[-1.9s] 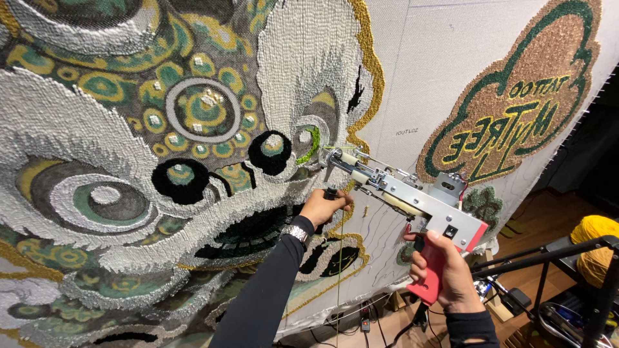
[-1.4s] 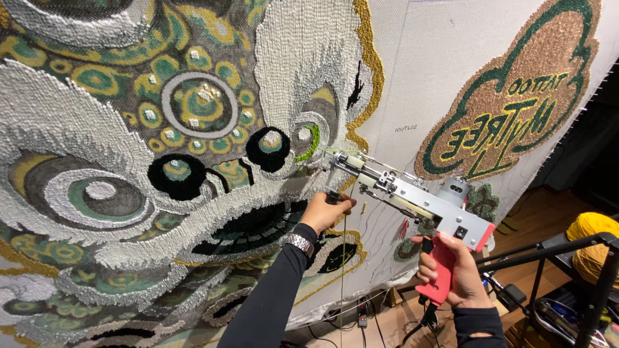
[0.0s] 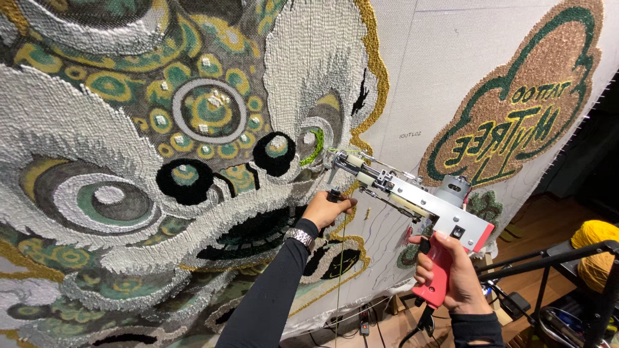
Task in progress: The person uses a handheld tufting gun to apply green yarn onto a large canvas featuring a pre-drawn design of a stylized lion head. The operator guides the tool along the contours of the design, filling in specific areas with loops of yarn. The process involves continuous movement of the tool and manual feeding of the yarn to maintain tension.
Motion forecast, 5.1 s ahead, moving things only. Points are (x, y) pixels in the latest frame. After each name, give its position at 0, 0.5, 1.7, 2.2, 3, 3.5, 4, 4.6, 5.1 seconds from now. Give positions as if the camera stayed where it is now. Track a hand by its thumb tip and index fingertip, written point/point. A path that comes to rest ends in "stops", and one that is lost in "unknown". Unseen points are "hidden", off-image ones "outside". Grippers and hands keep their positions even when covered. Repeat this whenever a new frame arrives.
silver and red tufting gun: (421, 200) (402, 194) (374, 194) (372, 193) (369, 188) (365, 184) (360, 182) (358, 179) (356, 184)
green yarn strand: (340, 266) (321, 257) (310, 201) (307, 196) hidden hidden hidden hidden hidden
left hand: (355, 201)/(347, 207) (338, 192)/(336, 195) (297, 169)/(292, 166) (296, 168)/(291, 165) (297, 165)/(292, 165) (299, 164)/(293, 165) stops
right hand: (440, 234)/(411, 240) (412, 231)/(391, 236) (368, 228)/(370, 243) (367, 229)/(370, 249) (366, 230)/(368, 237) (366, 229)/(372, 221) (371, 233)/(376, 224) (379, 231)/(391, 221) (385, 237)/(395, 215)

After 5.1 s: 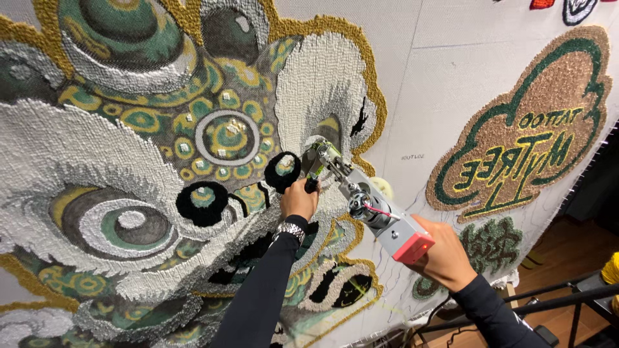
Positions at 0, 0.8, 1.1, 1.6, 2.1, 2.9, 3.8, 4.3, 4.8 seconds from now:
silver and red tufting gun: (368, 204) (409, 198) (454, 207) (433, 219) (372, 239) (415, 279) outside outside (376, 321)
green yarn strand: hidden (347, 241) (376, 272) (368, 294) (325, 327) outside (464, 333) (455, 205) outside
left hand: (315, 188)/(313, 187) (357, 201)/(361, 195) (384, 203)/(389, 206) (367, 230)/(372, 228) (323, 263)/(329, 262) (361, 311)/(368, 304) outside outside outside
right hand: (397, 253)/(406, 232) (433, 246)/(438, 227) (482, 253)/(466, 239) (479, 248)/(447, 251) (410, 247)/(408, 258) outside (562, 232)/(551, 249) (521, 81)/(503, 92) (526, 296)/(471, 277)

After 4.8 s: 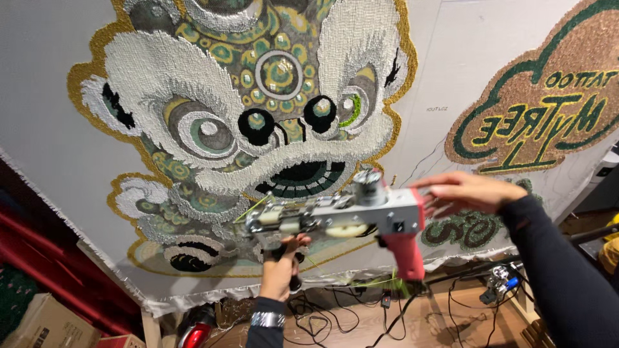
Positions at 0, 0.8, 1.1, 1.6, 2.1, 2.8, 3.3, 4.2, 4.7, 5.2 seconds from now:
silver and red tufting gun: (343, 216) (386, 197) (395, 195) (408, 172) (398, 155) (390, 150) (388, 149) (384, 145) (373, 143) (370, 140)
green yarn strand: (363, 284) (309, 263) (321, 250) (342, 233) (337, 213) (335, 212) (333, 210) (335, 209) (334, 209) (331, 203)
left hand: (293, 240)/(299, 237) (330, 212)/(326, 219) (337, 204)/(337, 208) (355, 177)/(354, 183) (352, 156)/(349, 166) (349, 153)/(349, 162) (349, 153)/(348, 161) (347, 151)/(344, 160) (342, 148)/(340, 156) (343, 146)/(344, 146)
right hand: (433, 191)/(412, 190) (424, 221)/(412, 227) (420, 225)/(408, 231) (410, 194)/(412, 202) (397, 176)/(398, 185) (386, 168)/(387, 178) (385, 167)/(386, 177) (376, 162)/(378, 172) (357, 161)/(363, 167) (353, 156)/(357, 162)

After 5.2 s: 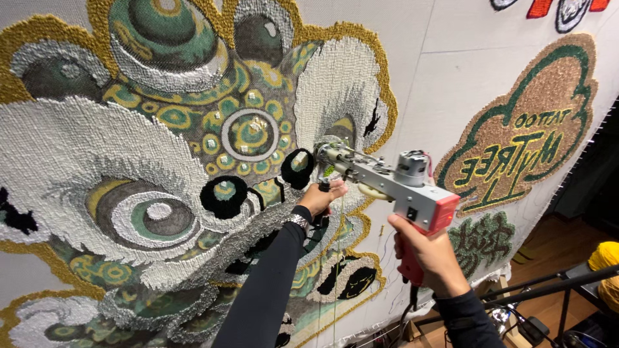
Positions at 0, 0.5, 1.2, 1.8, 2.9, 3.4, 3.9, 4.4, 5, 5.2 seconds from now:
silver and red tufting gun: (391, 186) (396, 190) (386, 189) (383, 187) (385, 187) (425, 196) (429, 198) (419, 194) stops
green yarn strand: (339, 261) (344, 263) (338, 249) (339, 250) (344, 255) (350, 270) (355, 277) (344, 276) stops
left hand: (346, 189)/(342, 185) (349, 194)/(349, 197) (313, 191)/(305, 189) (316, 189)/(310, 188) (332, 187)/(326, 189) (361, 201)/(364, 205) (360, 204)/(362, 202) (357, 201)/(357, 200) stops
right hand: (393, 219)/(395, 225) (397, 222)/(396, 224) (384, 219)/(378, 228) (382, 219)/(384, 229) (391, 225)/(394, 231) (447, 232)/(426, 230) (450, 236)/(428, 237) (439, 229)/(420, 234) stops

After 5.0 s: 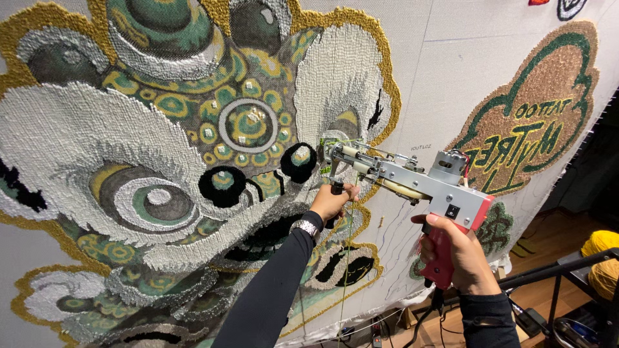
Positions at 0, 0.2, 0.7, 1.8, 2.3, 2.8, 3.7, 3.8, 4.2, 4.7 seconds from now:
silver and red tufting gun: (416, 184) (417, 186) (423, 189) (397, 180) (384, 176) (386, 176) (413, 179) (420, 184) (437, 187) (424, 190)
green yarn strand: (346, 266) (347, 265) (347, 264) (342, 259) (336, 246) (336, 242) (331, 258) (338, 260) (358, 260) (354, 264)
left hand: (358, 189)/(355, 190) (357, 192)/(356, 193) (354, 198)/(358, 202) (346, 183)/(343, 186) (334, 171)/(331, 182) (336, 169)/(329, 185) (358, 182)/(356, 175) (364, 184)/(362, 180) (373, 190)/(371, 191) (364, 192)/(363, 194)
right hand: (431, 219)/(416, 222) (434, 222)/(420, 224) (442, 224)/(424, 226) (403, 215)/(403, 222) (385, 208)/(385, 218) (386, 207)/(387, 218) (428, 216)/(409, 217) (438, 219)/(415, 220) (457, 227)/(452, 241) (440, 225)/(433, 235)

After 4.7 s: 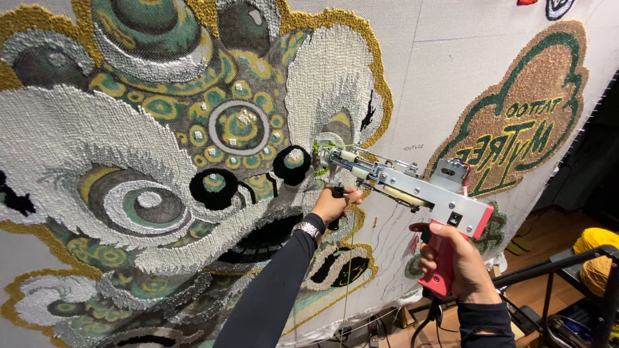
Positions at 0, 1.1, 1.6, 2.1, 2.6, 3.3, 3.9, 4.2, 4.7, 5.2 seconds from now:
silver and red tufting gun: (419, 189) (405, 182) (376, 177) (382, 178) (385, 179) (439, 194) (448, 198) stops
green yarn strand: (349, 266) (342, 262) (331, 248) (334, 244) (337, 246) (356, 259) (376, 245) (373, 246) (371, 248) (377, 249)
left hand: (359, 193)/(358, 194) (354, 188)/(351, 188) (333, 175)/(331, 177) (333, 167)/(331, 172) (339, 172)/(337, 175) (370, 187)/(370, 191) (318, 145)/(312, 150) (324, 156)/(319, 158) (315, 146)/(312, 146) (322, 162)/(316, 166)
right hand: (435, 225)/(428, 236) (419, 217)/(407, 223) (378, 213)/(383, 219) (383, 209)/(384, 219) (388, 212)/(389, 218) (459, 234)/(432, 231) (464, 241)/(436, 238) stops

